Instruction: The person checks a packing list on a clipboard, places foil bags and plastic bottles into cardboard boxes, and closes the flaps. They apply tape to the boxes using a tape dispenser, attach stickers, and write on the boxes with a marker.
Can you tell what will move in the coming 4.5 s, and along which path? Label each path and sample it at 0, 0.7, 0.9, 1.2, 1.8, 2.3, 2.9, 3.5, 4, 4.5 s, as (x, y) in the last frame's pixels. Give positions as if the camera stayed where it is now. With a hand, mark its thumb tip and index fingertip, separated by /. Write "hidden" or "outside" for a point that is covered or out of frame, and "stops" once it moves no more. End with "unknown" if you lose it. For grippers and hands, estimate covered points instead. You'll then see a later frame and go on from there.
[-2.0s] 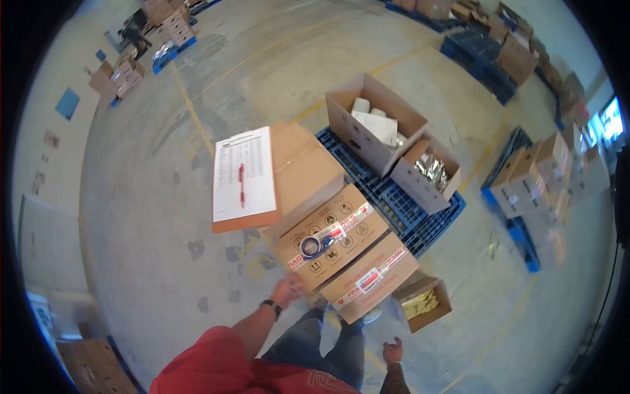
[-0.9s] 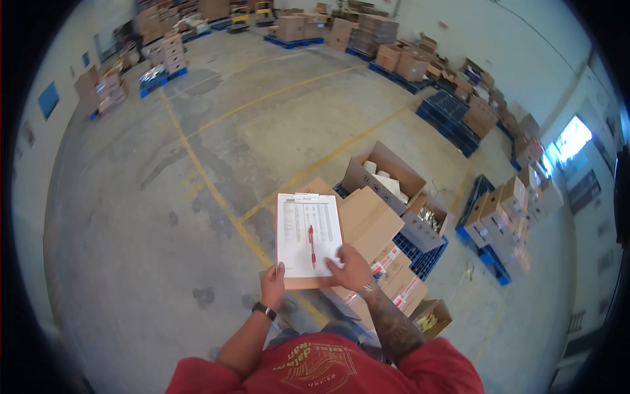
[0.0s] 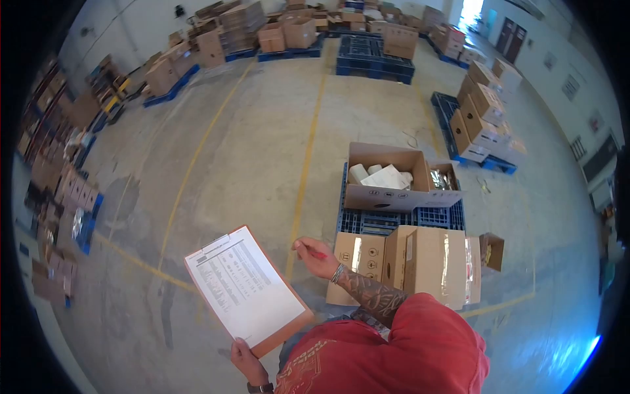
brown clipboard with papers: (246, 291) (256, 191) (265, 161) (284, 135) (281, 127) (314, 106) (369, 90) (372, 87) (359, 73) (358, 71)
red pen: (314, 252) (295, 204) (332, 185) (360, 170) (370, 199) (366, 223) (359, 114) (398, 63) (398, 66) (387, 71)
white packing list sheet: (385, 178) (385, 178) (385, 178) (385, 178) (383, 180) (377, 194) (364, 93) (360, 62) stops
left hand: (237, 339)/(249, 347) (204, 179)/(216, 181) (249, 128)/(257, 135) (278, 110)/(277, 116) (291, 110)/(285, 113) (318, 90)/(310, 93) (371, 67)/(372, 71) (382, 55)/(385, 62) (366, 49)/(373, 55) (366, 44)/(373, 49)
right hand: (297, 245)/(293, 249) (284, 179)/(281, 188) (299, 153)/(295, 160) (361, 154)/(360, 159) (374, 187)/(374, 189) (368, 208)/(366, 214) (365, 97)/(368, 97) (384, 44)/(389, 45) (380, 50)/(387, 48) (379, 52)/(384, 55)

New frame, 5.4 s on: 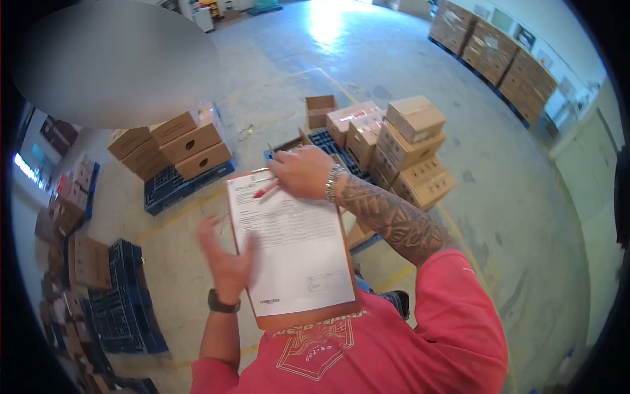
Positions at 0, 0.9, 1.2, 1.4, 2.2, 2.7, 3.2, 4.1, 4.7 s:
brown clipboard with papers: (291, 246) (250, 234) (247, 232) (248, 233) (245, 235) (227, 253) (208, 258) (218, 175) (251, 221)
red pen: (268, 189) (443, 238) (423, 184) (349, 184) (308, 200) (293, 215) (250, 239) (295, 151) (323, 169)
white packing list sheet: (291, 244) (250, 232) (247, 232) (248, 232) (244, 234) (226, 252) (205, 257) (217, 174) (251, 220)
left hand: (244, 235)/(217, 217) (216, 252)/(227, 240) (211, 253)/(221, 239) (209, 255)/(221, 241) (210, 265)/(220, 248) (199, 288)/(206, 277) (175, 284)/(184, 273) (188, 169)/(192, 178) (236, 205)/(230, 222)
right hand: (276, 177)/(279, 172) (429, 236)/(449, 262) (427, 193)/(389, 190) (340, 179)/(322, 193) (271, 188)/(284, 196) (257, 205)/(265, 209) (226, 242)/(224, 229) (291, 142)/(287, 151) (326, 200)/(322, 210)

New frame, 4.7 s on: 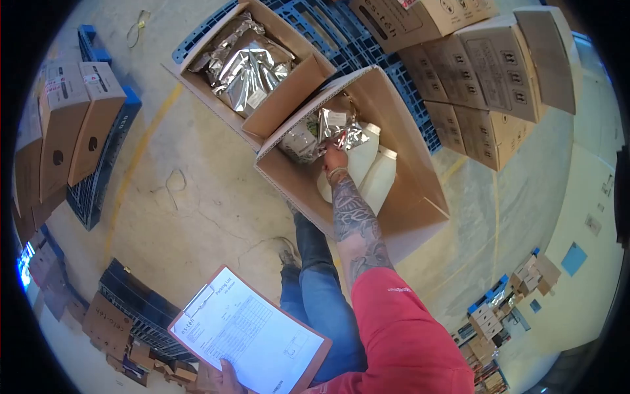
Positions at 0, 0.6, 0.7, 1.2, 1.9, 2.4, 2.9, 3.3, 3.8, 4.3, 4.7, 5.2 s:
brown clipboard with papers: (250, 338) (241, 335) (240, 338) (216, 393) hidden hidden hidden hidden hidden hidden hidden hidden
red pen: (381, 238) (386, 153) (392, 157) (395, 321) hidden hidden hidden hidden hidden hidden hidden hidden
white packing list sheet: (249, 337) (240, 334) (239, 337) (216, 393) hidden hidden hidden hidden hidden hidden hidden hidden
small silver foil bag: (342, 130) (380, 156) (384, 148) (351, 155) stops
left hand: (222, 359)/(231, 364) (214, 366)/(217, 352) (213, 369)/(216, 354) outside unknown
right hand: (329, 136)/(322, 150) (375, 150)/(370, 165) (378, 151)/(370, 162) (391, 320)/(367, 306) unknown

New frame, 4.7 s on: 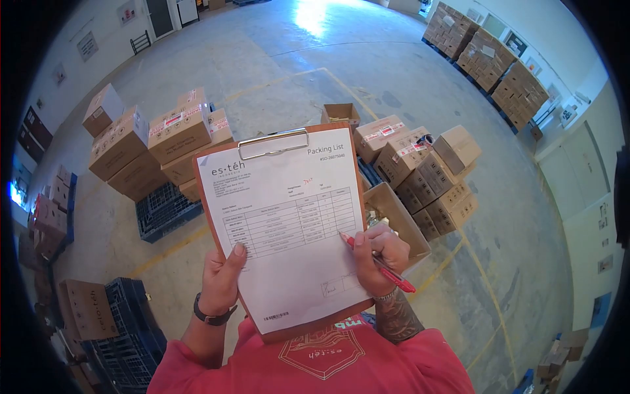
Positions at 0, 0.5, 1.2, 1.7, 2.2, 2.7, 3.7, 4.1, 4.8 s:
brown clipboard with papers: (283, 230) (286, 229) (285, 231) (285, 233) (283, 232) (277, 233) (273, 232) (263, 230) (254, 229)
red pen: (378, 263) (395, 259) (384, 255) (383, 256) (381, 255) (374, 253) (355, 254) (354, 241) (348, 237)
white packing list sheet: (283, 230) (286, 229) (285, 231) (285, 233) (283, 232) (277, 233) (273, 232) (263, 230) (254, 229)
right hand: (356, 236)/(367, 251) (381, 228)/(384, 247) (361, 224)/(371, 241) (360, 224)/(370, 242) (359, 224)/(370, 241) (350, 226)/(362, 240) (328, 226)/(342, 240) (321, 218)/(336, 231) (320, 214)/(332, 226)

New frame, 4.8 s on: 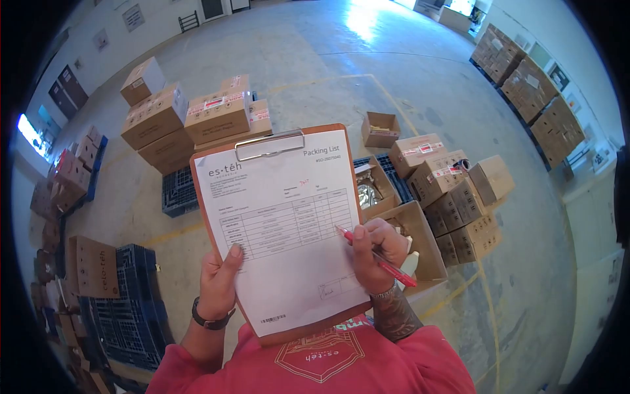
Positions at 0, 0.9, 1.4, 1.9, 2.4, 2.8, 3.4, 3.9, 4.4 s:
brown clipboard with papers: (282, 231) (267, 194) (351, 175) (370, 161) (352, 139) (338, 139) (335, 150) (329, 150) (329, 149)
red pen: (377, 258) (348, 263) (420, 227) (393, 154) (339, 129) (327, 127) (327, 134) (324, 133) (322, 132)
white packing list sheet: (282, 231) (267, 193) (350, 174) (370, 161) (352, 139) (339, 138) (335, 149) (330, 150) (329, 149)
silver foil bag with label: (365, 194) (365, 194) (365, 194) (365, 194) (365, 194) (367, 196) (363, 205) (359, 219) (359, 219)
left hand: (235, 249)/(250, 234) (221, 201)/(231, 191) (318, 160)/(321, 157) (359, 143)/(351, 146) (344, 127)/(342, 125) (331, 125)/(328, 123) (333, 132)/(327, 132) (329, 132)/(324, 132) (327, 131)/(322, 131)
right hand: (353, 230)/(363, 244) (339, 255)/(343, 244) (408, 215)/(407, 212) (392, 159)/(392, 172) (385, 134)/(388, 135) (366, 188)/(371, 191) (369, 197)/(383, 204) (362, 206)/(365, 203) (362, 206)/(361, 207)

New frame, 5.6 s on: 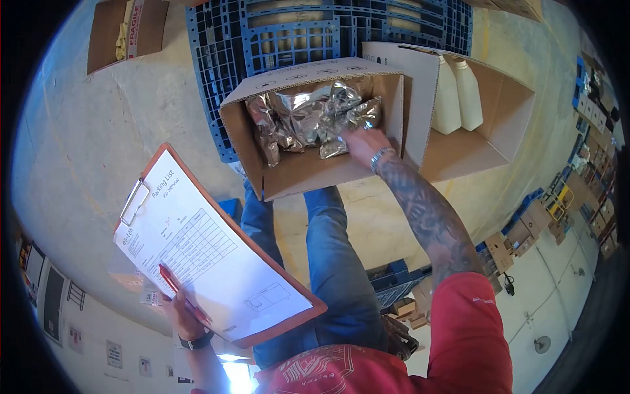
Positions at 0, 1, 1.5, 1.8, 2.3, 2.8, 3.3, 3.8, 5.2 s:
brown clipboard with papers: (210, 252) (210, 248) (211, 247) (210, 252) (214, 251) (214, 252) (161, 324) outside hidden
red pen: (184, 295) (184, 292) (185, 290) (185, 292) (187, 292) (190, 291) (181, 353) outside hidden
white packing list sheet: (208, 251) (208, 247) (210, 246) (209, 251) (213, 250) (213, 251) (160, 323) outside hidden
silver foil bag with label: (350, 127) outside (297, 6) (297, 6) (297, 6) hidden hidden hidden hidden
large silver foil bag with label: (310, 113) (310, 113) (295, 114) (285, 115) (297, 112) outside (69, 119) hidden hidden
left hand: (179, 291)/(170, 268) (180, 287)/(167, 263) (182, 283)/(169, 260) (182, 287)/(168, 264) (183, 288)/(172, 263) (186, 286)/(175, 263) (183, 361)/(155, 328) outside unknown
right hand: (353, 142)/(348, 139) outside (297, 101)/(316, 72) (313, 91)/(313, 81) (374, 147)/(401, 121) outside (220, 392)/(242, 378) outside unknown

